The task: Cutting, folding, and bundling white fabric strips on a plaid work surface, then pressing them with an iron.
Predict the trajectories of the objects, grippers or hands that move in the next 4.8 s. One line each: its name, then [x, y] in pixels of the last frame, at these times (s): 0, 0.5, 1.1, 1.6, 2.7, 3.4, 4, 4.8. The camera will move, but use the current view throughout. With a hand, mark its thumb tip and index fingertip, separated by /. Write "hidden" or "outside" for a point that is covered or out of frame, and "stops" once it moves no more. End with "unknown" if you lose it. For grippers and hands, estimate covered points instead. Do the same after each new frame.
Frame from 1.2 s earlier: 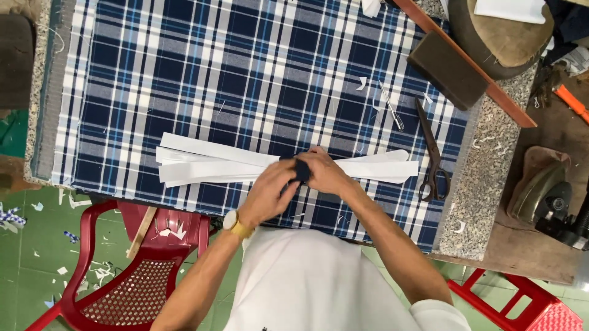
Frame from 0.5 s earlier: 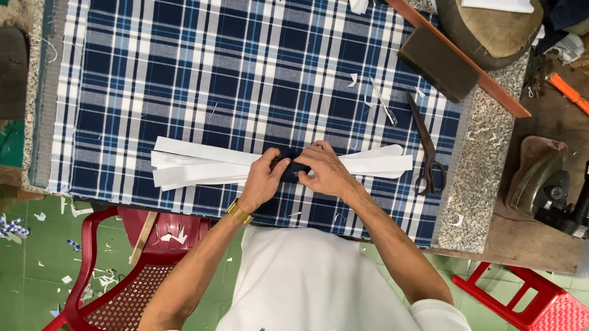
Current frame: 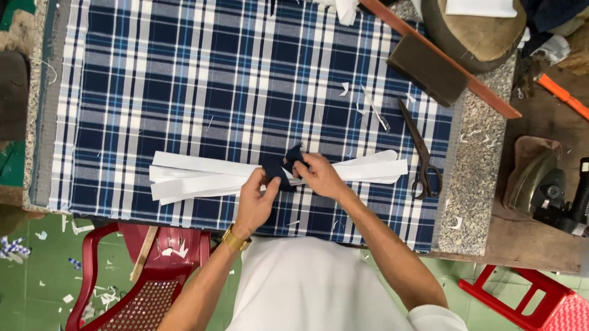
bundle of white fabric strips: [276, 176] [276, 176] [276, 176] [276, 176] [276, 176] [281, 187] [281, 176] [309, 86]
navy fabric tie strip: [283, 171] [295, 179] [283, 178] [286, 179] [290, 179] [292, 185] [281, 177] [305, 93]
left hand: [277, 177]/[275, 183] [287, 183]/[290, 179] [275, 174]/[276, 172] [283, 181]/[288, 183] [267, 225]/[264, 231] [272, 203]/[266, 174] [269, 193]/[265, 162] [245, 98]/[264, 71]
right hand: [293, 162]/[289, 172] [291, 185]/[288, 181] [299, 175]/[292, 174] [292, 182]/[285, 170] [317, 137]/[313, 134] [331, 186]/[323, 189] [337, 173]/[333, 167] [383, 101]/[388, 89]

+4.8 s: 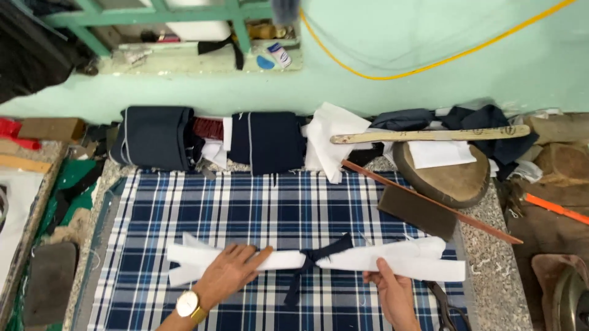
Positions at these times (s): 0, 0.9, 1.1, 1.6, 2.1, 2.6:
bundle of white fabric strips: [311, 259] [303, 109] [302, 110] [300, 116] stops
navy fabric tie strip: [309, 258] [312, 109] [314, 111] [311, 115] stops
left hand: [256, 272]/[271, 250] [266, 118]/[267, 99] [288, 129]/[284, 115] [277, 130]/[266, 114] [268, 162]/[257, 145] [303, 272]/[295, 249]
right hand: [381, 261]/[383, 244] [380, 123]/[373, 130] [367, 139]/[371, 127] [354, 134]/[366, 120] [377, 199]/[378, 184] outside

